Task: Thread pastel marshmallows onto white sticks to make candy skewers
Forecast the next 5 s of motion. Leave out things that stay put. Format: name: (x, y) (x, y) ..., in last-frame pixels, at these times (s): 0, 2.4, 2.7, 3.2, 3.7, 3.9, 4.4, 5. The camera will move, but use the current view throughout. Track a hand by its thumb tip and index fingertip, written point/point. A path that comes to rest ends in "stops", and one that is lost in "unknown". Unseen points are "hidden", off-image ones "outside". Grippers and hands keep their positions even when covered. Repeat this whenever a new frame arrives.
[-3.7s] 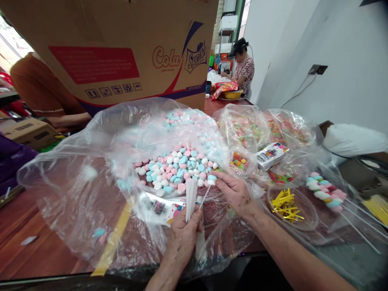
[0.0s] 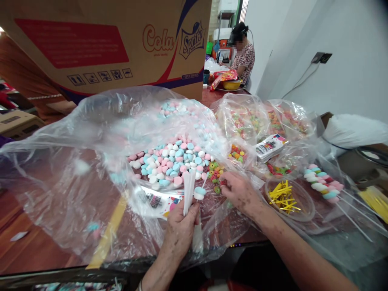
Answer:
bundle of white sticks: (189, 191) (173, 194) (176, 194) (181, 193) (185, 193) stops
white skewer stick: (201, 192) (186, 193) (188, 194) (191, 194) stops
blue and white marshmallow: (199, 193) (186, 191) (188, 191) (192, 191) stops
pink and white marshmallow: hidden hidden hidden hidden (203, 167) (202, 167) (200, 169) (196, 175)
red gummy ring: (223, 183) (187, 182) (190, 182) (194, 183) stops
left hand: (199, 203)/(198, 209) (187, 199)/(188, 210) unknown
right hand: (224, 186)/(219, 185) (203, 173)/(198, 172) (198, 176)/(193, 177) (197, 181)/(191, 183) (203, 166)/(203, 166) (202, 167)/(202, 165) (201, 169)/(199, 167) (202, 178)/(192, 173)

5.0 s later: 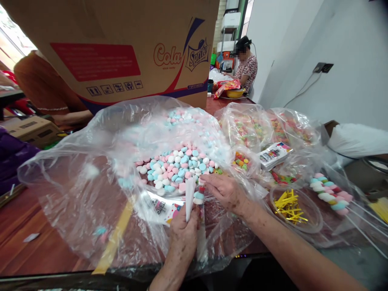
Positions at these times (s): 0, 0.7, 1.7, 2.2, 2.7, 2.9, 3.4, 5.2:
bundle of white sticks: (190, 198) (182, 198) (185, 198) (187, 198) (200, 200) (200, 200) (199, 201) (175, 203)
white skewer stick: (198, 200) (193, 201) (196, 201) (198, 201) (206, 204) (206, 205) (205, 205) (189, 203)
blue and white marshmallow: (198, 197) (193, 197) (197, 198) (198, 199) (207, 202) (207, 202) (206, 202) (190, 200)
pink and white marshmallow: (202, 181) (196, 184) (200, 184) (202, 184) (212, 189) (213, 190) (212, 189) (192, 185)
red gummy ring: (201, 190) (195, 191) (198, 192) (200, 192) (210, 196) (210, 196) (209, 196) (191, 193)
green gummy ring: hidden hidden hidden hidden (218, 178) (218, 178) (214, 182) (194, 179)
left hand: (197, 208)/(198, 212) (194, 204)/(195, 220) unknown
right hand: (208, 184)/(198, 179) (220, 172)/(213, 163) (221, 185)/(219, 189) (221, 186)/(220, 191) (219, 180)/(218, 182) (219, 181)/(218, 183) (219, 183)/(211, 180) (212, 171)/(205, 166)

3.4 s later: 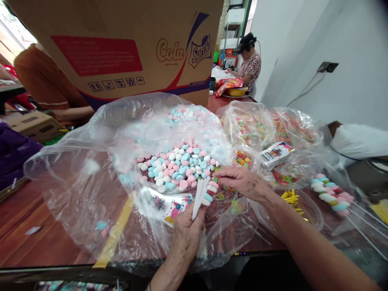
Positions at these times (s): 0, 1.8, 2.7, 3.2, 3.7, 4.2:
bundle of white sticks: (199, 198) (176, 200) (177, 199) (182, 198) (188, 197) (188, 197)
white skewer stick: (206, 202) (189, 200) (190, 200) (194, 201) (197, 201) (197, 201)
blue and white marshmallow: (207, 200) (190, 197) (191, 198) (195, 198) (198, 198) (198, 199)
pink and white marshmallow: (212, 187) (193, 183) (193, 184) (198, 185) (203, 186) (203, 186)
red gummy ring: (210, 193) (191, 190) (192, 191) (197, 191) (201, 192) (201, 192)
green gummy ring: (215, 179) (195, 176) (195, 178) (201, 178) (206, 179) (206, 180)
left hand: (203, 207)/(207, 212) (191, 202)/(191, 217) (192, 204)/(191, 219) unknown
right hand: (220, 181)/(212, 178) (213, 169)/(206, 164) (203, 178)/(199, 177) (212, 169)/(207, 169) (213, 174)/(207, 172) (212, 176)/(209, 176)

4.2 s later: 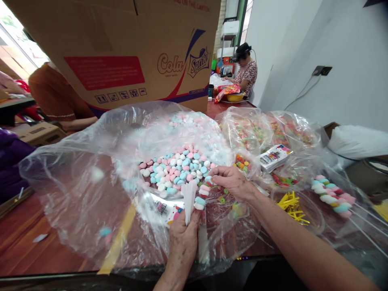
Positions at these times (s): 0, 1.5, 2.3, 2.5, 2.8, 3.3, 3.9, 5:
white skewer stick: (199, 205) (198, 204) (200, 205) (200, 205) (199, 206) (198, 206) (203, 201) (212, 202)
blue and white marshmallow: (199, 203) (198, 202) (202, 203) (201, 203) (200, 203) (199, 203) (204, 198) (211, 199)
right hand: (212, 180)/(209, 180) (209, 184)/(202, 184) (214, 177)/(211, 176) (212, 179)/(208, 179) (210, 182)/(205, 180) (210, 187)/(204, 185) (214, 176)/(212, 160) (213, 179)/(203, 174)

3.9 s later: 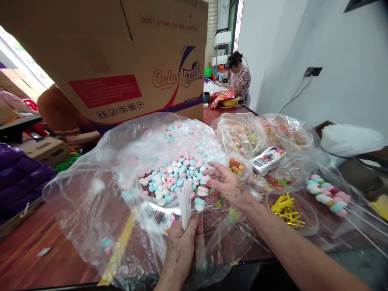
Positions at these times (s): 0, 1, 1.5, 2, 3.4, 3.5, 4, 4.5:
bundle of white sticks: (185, 205) hidden hidden (181, 199) (167, 211) (167, 212) (170, 213) (173, 213)
white skewer stick: (199, 208) (201, 209) (233, 199) (328, 196) (328, 225) stops
blue and white marshmallow: (199, 205) (201, 206) (232, 190) hidden (321, 218) stops
pink and white marshmallow: (202, 192) (202, 194) (230, 175) hidden (309, 206) stops
blue and pink marshmallow: (204, 180) (202, 184) (228, 164) (313, 182) (299, 197) stops
right hand: (206, 182)/(206, 166) (206, 186)/(197, 181) (228, 178)/(225, 163) (319, 190)/(311, 179) (188, 194)/(184, 193) (190, 196)/(186, 196) (205, 188)/(200, 187) (200, 190)/(197, 191)

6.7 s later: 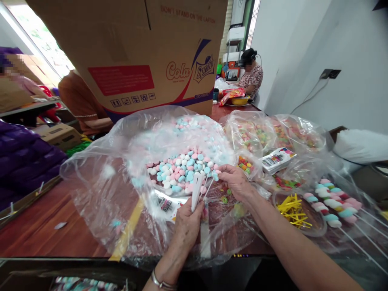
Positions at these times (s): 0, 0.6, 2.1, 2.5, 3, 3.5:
bundle of white sticks: (196, 192) (197, 191) (192, 191) (194, 192) (204, 195) (202, 194)
blue and pink marshmallow: (216, 175) (213, 176) (203, 196) (203, 197) (211, 197) (209, 196)
green gummy ring: hidden hidden hidden (225, 180) (220, 176) (215, 180)

